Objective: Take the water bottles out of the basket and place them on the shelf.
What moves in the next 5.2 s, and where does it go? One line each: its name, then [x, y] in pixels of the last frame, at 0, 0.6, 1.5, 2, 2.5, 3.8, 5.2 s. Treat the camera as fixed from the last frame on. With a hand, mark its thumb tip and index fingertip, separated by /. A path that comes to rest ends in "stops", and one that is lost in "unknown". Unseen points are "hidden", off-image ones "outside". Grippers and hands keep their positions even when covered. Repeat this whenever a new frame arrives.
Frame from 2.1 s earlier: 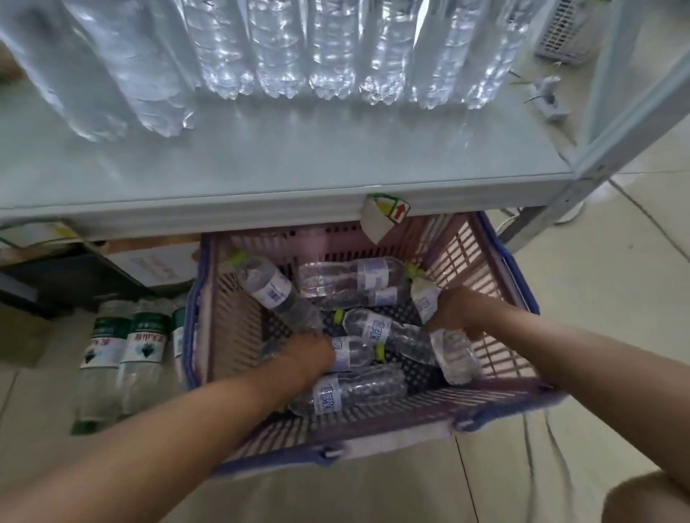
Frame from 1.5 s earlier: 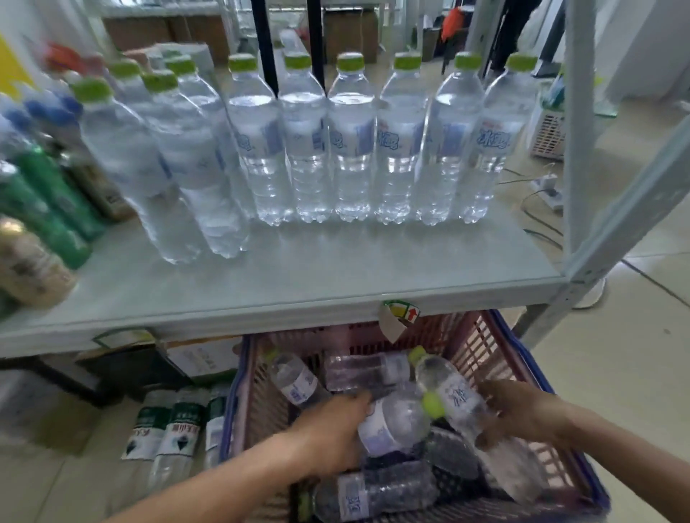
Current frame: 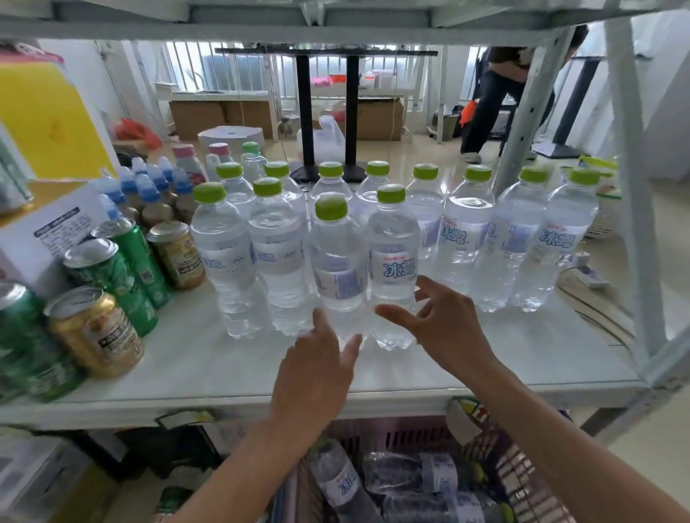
clear water bottle with lime cap: [339, 270] [335, 261] [332, 252] stops
clear water bottle with lime cap: [392, 266] [389, 261] [386, 255] stops
clear water bottle with lime cap: [340, 480] [340, 480] [340, 480] [340, 480] [355, 487] [353, 512] outside
left hand: [359, 325]/[321, 302] [348, 337]/[316, 302] [346, 362]/[348, 318] outside outside/[376, 504] [374, 522]/[350, 513] outside/[354, 513]
right hand: [378, 305]/[396, 280] [375, 302]/[394, 285] [368, 308]/[386, 278] [489, 484]/outside [493, 509]/[474, 482] [418, 457]/[422, 451] outside

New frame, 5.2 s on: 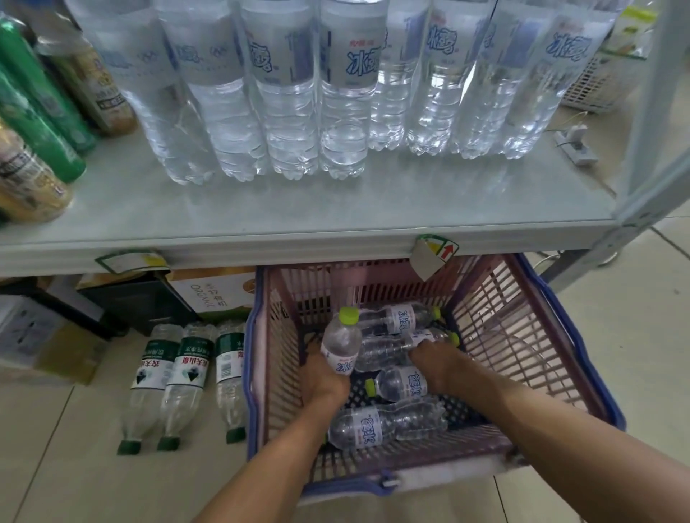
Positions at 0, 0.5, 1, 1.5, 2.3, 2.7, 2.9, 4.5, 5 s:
clear water bottle with lime cap: [340, 350] [343, 343] [409, 239] [454, 65] [427, 76] [419, 68] [412, 65] [409, 72] [409, 72]
clear water bottle with lime cap: [397, 348] [397, 348] [397, 348] [397, 348] [397, 348] [397, 348] [397, 348] [402, 354] [418, 342]
clear water bottle with lime cap: [410, 382] [412, 379] [515, 274] [555, 68] [510, 90] [488, 83] [475, 75] [466, 84] [466, 84]
clear water bottle with lime cap: [383, 424] [383, 424] [383, 424] [383, 424] [383, 424] [383, 424] [383, 424] [381, 404] [374, 393]
left hand: [345, 376]/[325, 352] [352, 373]/[341, 350] [404, 318]/[417, 261] [483, 117]/[441, 81] [420, 176]/[381, 200] [413, 192]/[409, 179] [413, 201]/[405, 172] [389, 393]/[385, 393] [389, 380]/[372, 386]
right hand: [433, 375]/[423, 358] [438, 367]/[405, 343] [492, 333]/[476, 241] [486, 133]/[528, 81] [478, 158]/[499, 97] [454, 196]/[470, 173] [447, 185]/[461, 164] [381, 341]/[388, 357] [395, 338]/[399, 343]

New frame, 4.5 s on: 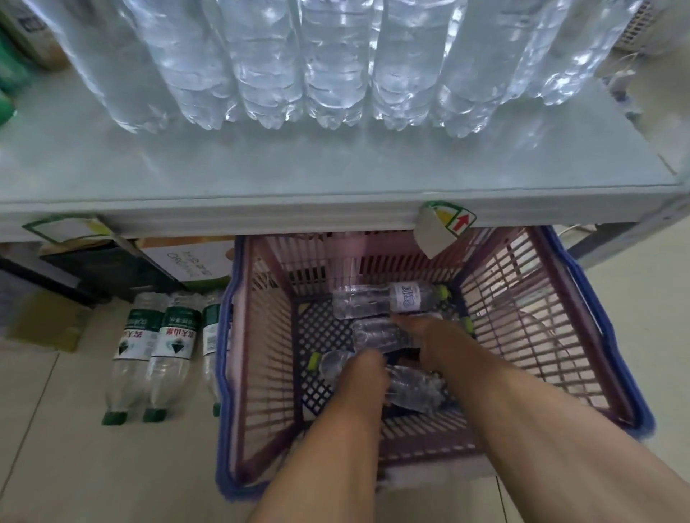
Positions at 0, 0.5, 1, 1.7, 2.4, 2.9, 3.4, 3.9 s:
clear water bottle with lime cap: [386, 299] [386, 299] [386, 299] [386, 299] [386, 299] [386, 299] [386, 299] [392, 324]
clear water bottle with lime cap: [401, 332] [419, 321] [574, 244] outside outside outside outside [687, 17]
clear water bottle with lime cap: [377, 380] [370, 370] [451, 335] outside [634, 2] outside outside [593, 14]
left hand: [386, 370]/[382, 369] [386, 358]/[369, 361] [492, 271]/[480, 250] [664, 61]/outside [630, 112]/[545, 29] [604, 94]/[569, 67] unknown
right hand: [379, 317]/[386, 333] [395, 315]/[399, 319] [491, 302]/[529, 272] [657, 85]/outside [601, 148]/[655, 113] [596, 133]/[638, 99] [586, 117]/[617, 112] [456, 373]/[468, 391]

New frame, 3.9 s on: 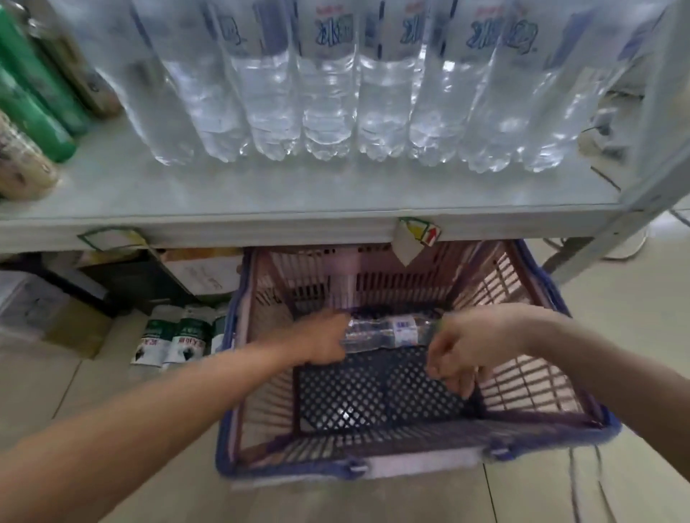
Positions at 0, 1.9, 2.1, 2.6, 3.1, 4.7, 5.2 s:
clear water bottle with lime cap: [383, 333] hidden [82, 55] stops
water bottle with dark green cap and label: [146, 366] [146, 366] [146, 366] [146, 366] [146, 366] hidden [174, 134]
water bottle with dark green cap and label: [220, 357] [220, 357] [220, 357] [220, 357] [210, 360] [167, 144] [328, 108]

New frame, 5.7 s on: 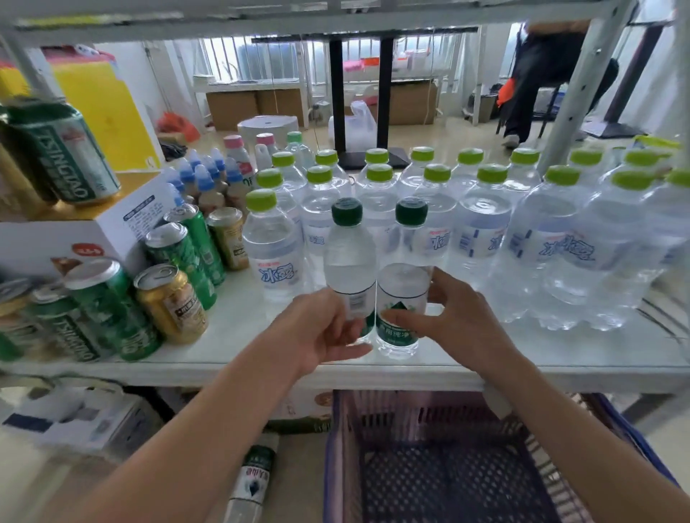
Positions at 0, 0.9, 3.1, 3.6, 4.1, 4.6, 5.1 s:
water bottle with dark green cap and label: [350, 270] [334, 272] [328, 270] stops
water bottle with dark green cap and label: [252, 483] hidden hidden [418, 366] [446, 274] [434, 266] [432, 265]
water bottle with dark green cap and label: [403, 280] [386, 279] [383, 268] stops
purple plastic shopping basket: [464, 474] [464, 474] [464, 474] [464, 474] [464, 474] [464, 474] [470, 518]
left hand: [337, 331]/[360, 314] [369, 340]/[336, 318] unknown
right hand: [385, 315]/[401, 278] [381, 330]/[402, 309] [404, 380]/[402, 377] [412, 423]/[406, 370] [422, 324]/[441, 295] [418, 337]/[441, 307] [422, 342]/[441, 312]

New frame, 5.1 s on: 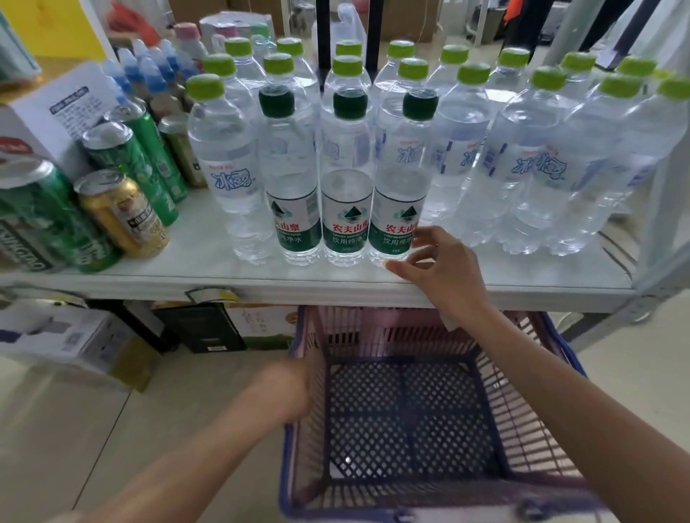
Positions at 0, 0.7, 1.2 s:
purple plastic shopping basket: [420, 415] [391, 417] [406, 409]
left hand: [302, 390]/[300, 372] [261, 399]/[261, 363] [288, 371]/[279, 358]
right hand: [386, 261]/[408, 233] [414, 266]/[415, 243] [434, 283]/[431, 263]

